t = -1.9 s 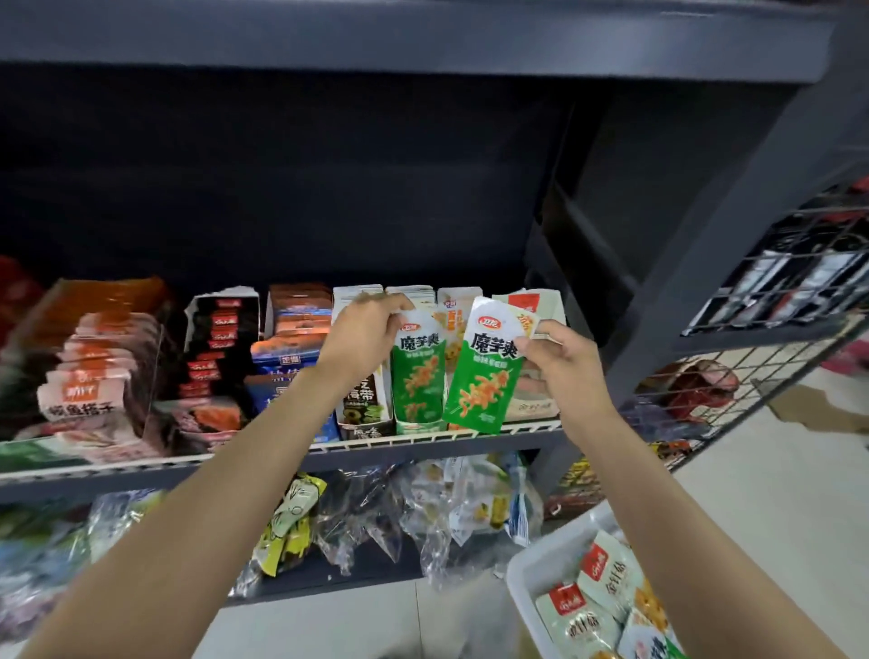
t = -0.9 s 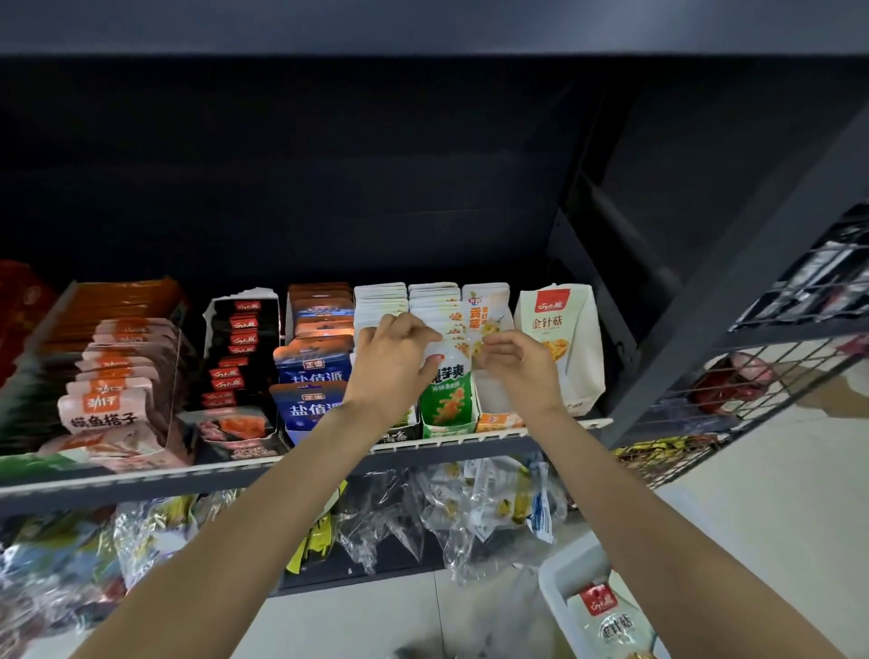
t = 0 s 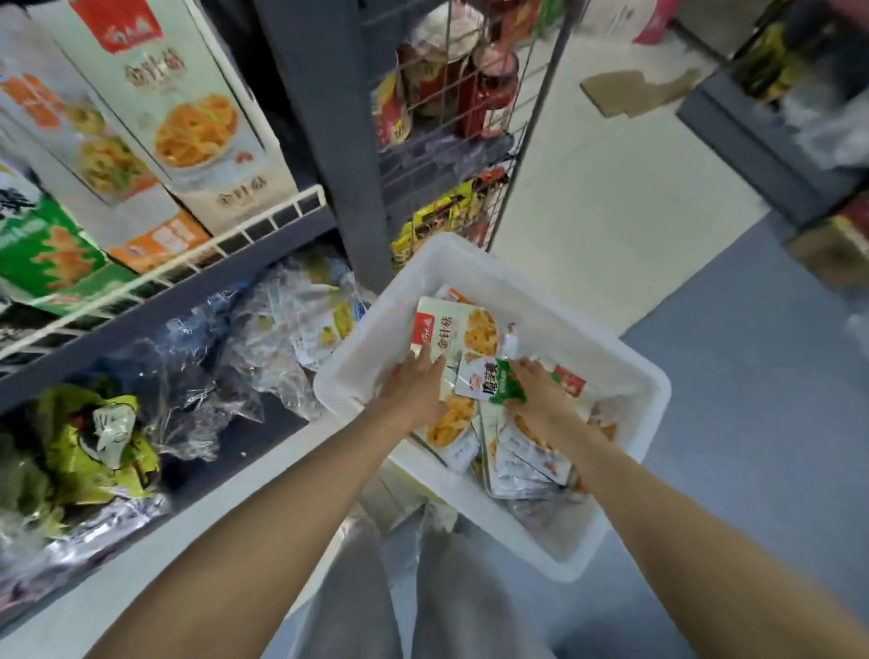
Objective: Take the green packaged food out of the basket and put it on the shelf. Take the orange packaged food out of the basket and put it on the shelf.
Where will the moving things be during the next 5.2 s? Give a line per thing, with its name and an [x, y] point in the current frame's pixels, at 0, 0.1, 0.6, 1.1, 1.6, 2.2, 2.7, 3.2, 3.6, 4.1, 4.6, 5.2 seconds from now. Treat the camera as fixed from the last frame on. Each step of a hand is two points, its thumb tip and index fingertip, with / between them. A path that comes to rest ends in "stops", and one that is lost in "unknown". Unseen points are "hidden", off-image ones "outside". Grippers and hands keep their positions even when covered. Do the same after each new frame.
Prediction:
green konjac snack packet: [492, 379] [491, 378] [486, 332] [459, 348] [435, 330] outside [21, 244] [9, 242] [28, 239] stops
black and white seaweed packet: hidden hidden hidden hidden [374, 376] outside outside outside [2, 275] [1, 269] outside outside
orange enoki mushroom packet: [448, 421] [448, 421] [448, 421] [448, 421] [448, 421] [448, 421] [448, 421] [448, 421] [448, 421] [448, 421] [448, 421] [424, 403]
left hand: [445, 402]/[441, 350] [444, 403]/[436, 353] [424, 397]/[420, 372] [393, 449]/[389, 414] [331, 339]/[341, 342] outside outside outside outside outside [220, 324]/[240, 309] [466, 428]/[464, 375]
right hand: [509, 400]/[512, 355] [508, 403]/[512, 352] [494, 333]/[501, 332] [467, 347]/[472, 345] [447, 340]/[449, 329] outside outside outside outside outside/[12, 183] [320, 284]/[316, 265] [501, 451]/[534, 389]

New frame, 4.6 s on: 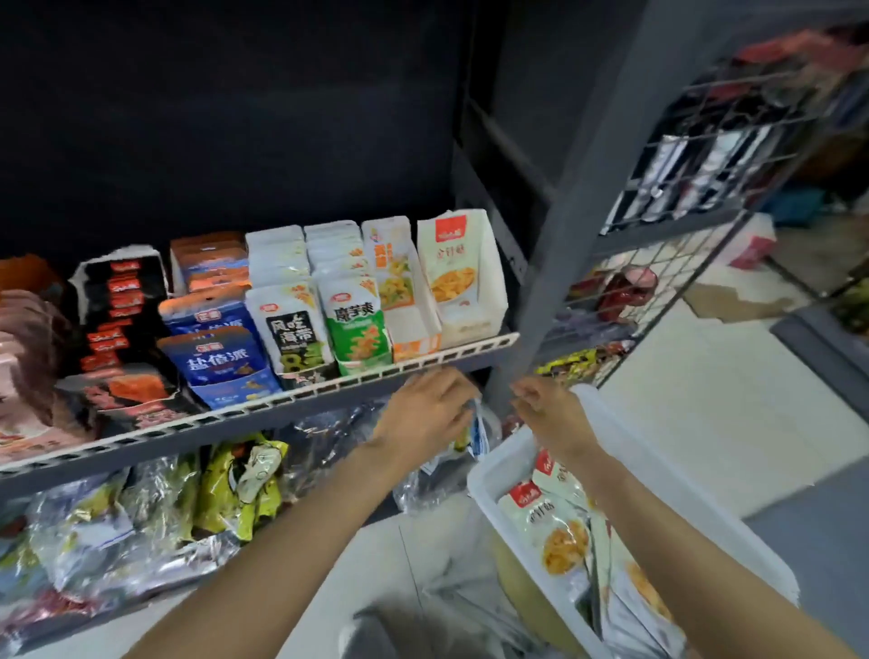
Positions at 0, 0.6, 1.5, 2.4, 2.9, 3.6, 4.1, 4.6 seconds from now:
orange enoki mushroom packet: [549, 533] [538, 526] [540, 520] [540, 472] [459, 313] [442, 252] [438, 269] hidden
orange enoki mushroom packet: hidden [630, 573] [643, 577] [639, 546] [556, 351] [495, 240] [470, 228] [453, 257]
left hand: [464, 409]/[468, 402] [581, 562]/[581, 511] [621, 519]/[609, 540] [536, 446]/[529, 428] [443, 277]/[440, 268] [429, 210]/[438, 195] [417, 209]/[438, 193] [426, 223]/[434, 218]
right hand: [519, 400]/[513, 385] [613, 599]/[645, 546] [630, 560]/[623, 545] [667, 512]/[662, 518] [588, 318]/[580, 310] [531, 215]/[527, 214] [503, 203]/[497, 203] [480, 205]/[476, 208]

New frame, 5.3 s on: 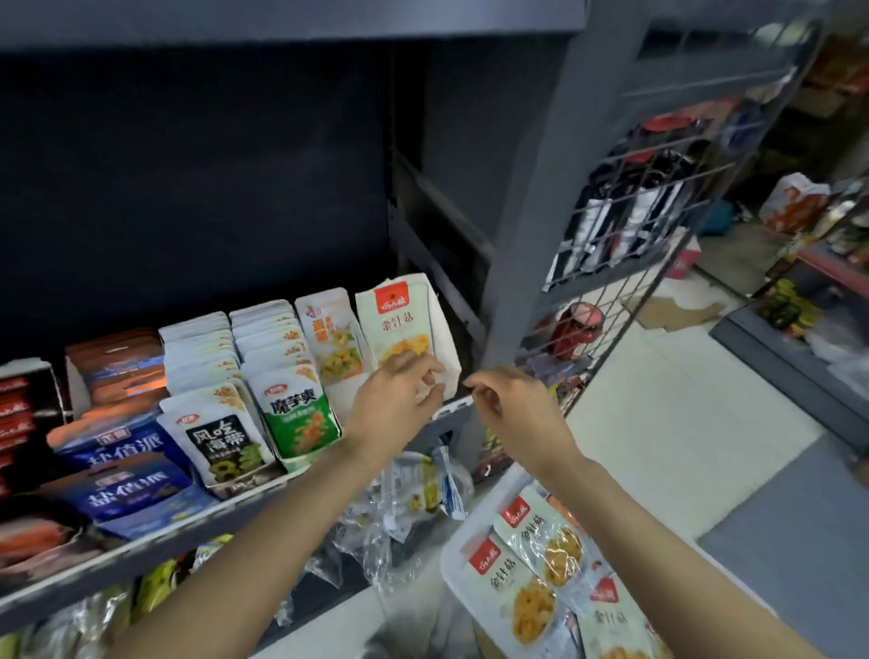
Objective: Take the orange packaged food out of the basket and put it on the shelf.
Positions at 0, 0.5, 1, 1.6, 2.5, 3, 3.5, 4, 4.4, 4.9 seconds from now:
orange enoki mushroom packet: [546, 539] [546, 539] [577, 543] [525, 495] [396, 296] [392, 354] hidden hidden hidden hidden
orange enoki mushroom packet: [618, 625] [618, 625] [633, 656] [601, 543] [457, 343] [409, 307] [402, 335] [410, 343] stops
left hand: [438, 384]/[441, 370] [544, 572]/[526, 556] [534, 526]/[535, 531] [498, 459]/[502, 454] [360, 267]/[363, 265] [359, 298]/[367, 280] [361, 304]/[369, 296] [398, 338]/[403, 320] [514, 470]/[516, 460] [543, 613]/[532, 552]
right hand: [478, 390]/[465, 382] [583, 614]/[595, 565] [605, 642]/[628, 569] [610, 510]/[601, 497] [483, 304]/[475, 307] [444, 273]/[436, 275] [424, 290]/[412, 283] [431, 349]/[419, 341] [554, 499]/[543, 492] [591, 648]/[612, 575]

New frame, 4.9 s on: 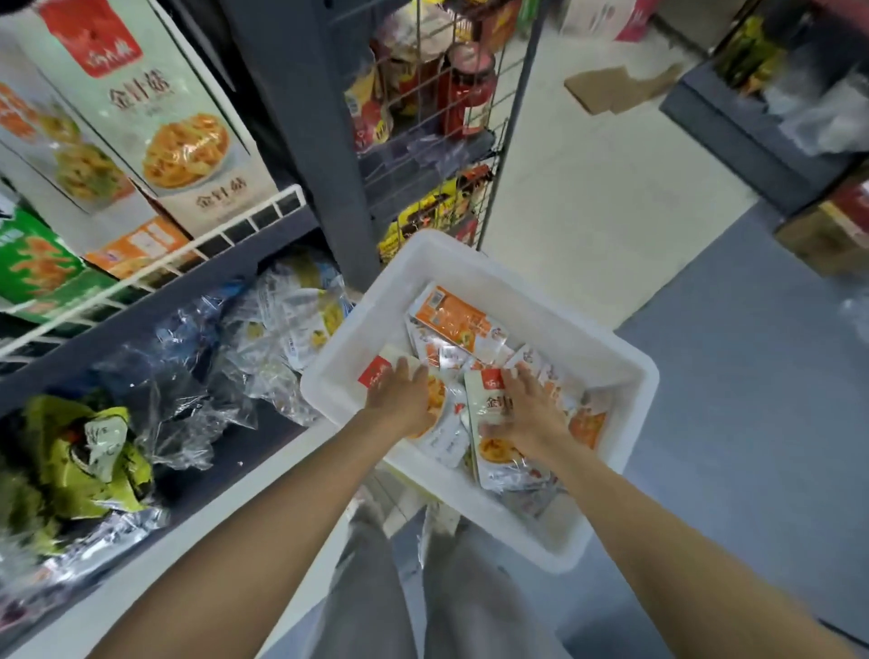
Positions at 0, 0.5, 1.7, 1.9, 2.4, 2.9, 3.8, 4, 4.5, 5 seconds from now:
orange enoki mushroom packet: [420, 399] [421, 400] [329, 277] [157, 156] outside [145, 104] [149, 139] hidden hidden hidden
orange enoki mushroom packet: [500, 428] [507, 416] [444, 271] [343, 173] [152, 31] [165, 22] [107, 49] [166, 110] [156, 118] [164, 121]
left hand: [431, 411]/[422, 359] [422, 396]/[380, 355] [308, 233]/[306, 229] [65, 68]/[72, 59] outside [86, 25]/outside outside/[20, 20] outside/[12, 3] outside [332, 278]/[343, 267]
right hand: [480, 429]/[506, 363] [517, 365]/[515, 339] [462, 218]/[456, 218] [353, 111]/[353, 122] outside outside outside outside outside [415, 290]/[402, 292]

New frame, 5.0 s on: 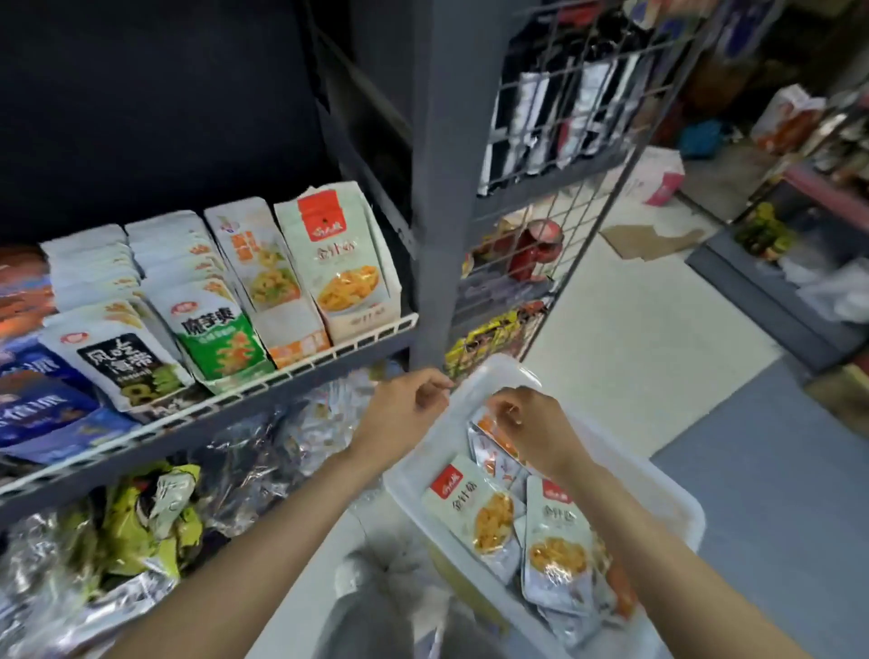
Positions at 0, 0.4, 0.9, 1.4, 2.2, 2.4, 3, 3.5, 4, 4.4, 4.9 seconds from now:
orange enoki mushroom packet: [478, 510] [481, 516] [478, 512] [484, 513] [334, 329] [250, 227] [318, 239] [301, 251] hidden hidden hidden
orange enoki mushroom packet: [558, 543] [558, 543] [564, 536] [559, 459] [442, 320] [395, 271] [394, 227] [354, 213] [339, 250] [342, 265] [343, 265]
left hand: [444, 392]/[453, 385] [495, 508]/[479, 477] [483, 528]/[470, 463] [465, 479]/[453, 463] [295, 276]/[297, 272] [200, 180]/[213, 179] [327, 196]/[340, 191] [277, 214]/[282, 173] [265, 214]/[286, 191] [275, 203]/[281, 176] [411, 363]/[420, 351]
right hand: [500, 409]/[487, 408] [548, 551]/[565, 491] [575, 493]/[577, 473] [579, 445]/[573, 438] [450, 294]/[452, 298] [403, 231]/[399, 234] [402, 181]/[396, 184] [354, 165]/[346, 161] [330, 194]/[322, 193] [331, 198]/[319, 187] [469, 363]/[452, 355]

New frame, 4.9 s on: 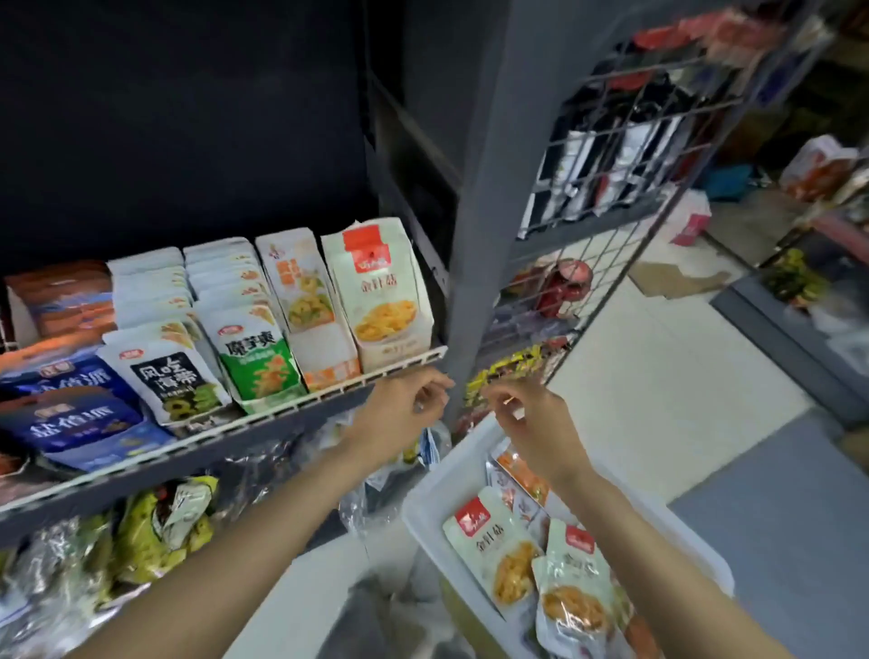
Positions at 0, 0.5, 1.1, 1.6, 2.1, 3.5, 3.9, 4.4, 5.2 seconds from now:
orange enoki mushroom packet: [498, 554] [507, 557] [502, 544] [481, 479] [383, 290] [373, 328] hidden hidden hidden
orange enoki mushroom packet: [574, 588] [573, 588] [580, 548] [563, 467] [477, 360] [378, 278] [383, 301] stops
orange enoki mushroom packet: hidden hidden [603, 612] [603, 612] [603, 612] [603, 612] [603, 612] [603, 612] [598, 578]
left hand: [441, 398]/[451, 386] [502, 532]/[489, 492] [481, 499]/[484, 487] [471, 448]/[475, 447] [337, 244]/[345, 233] [318, 249]/[334, 225] [332, 246]/[332, 222] [459, 425]/[464, 411] [507, 566]/[507, 505]
right hand: [498, 402]/[482, 393] [549, 595]/[581, 527] [591, 506]/[586, 498] [574, 434]/[567, 424] [493, 323]/[504, 336] [379, 230]/[366, 227] [382, 247]/[372, 235] [504, 445]/[496, 435] [578, 545]/[585, 506]

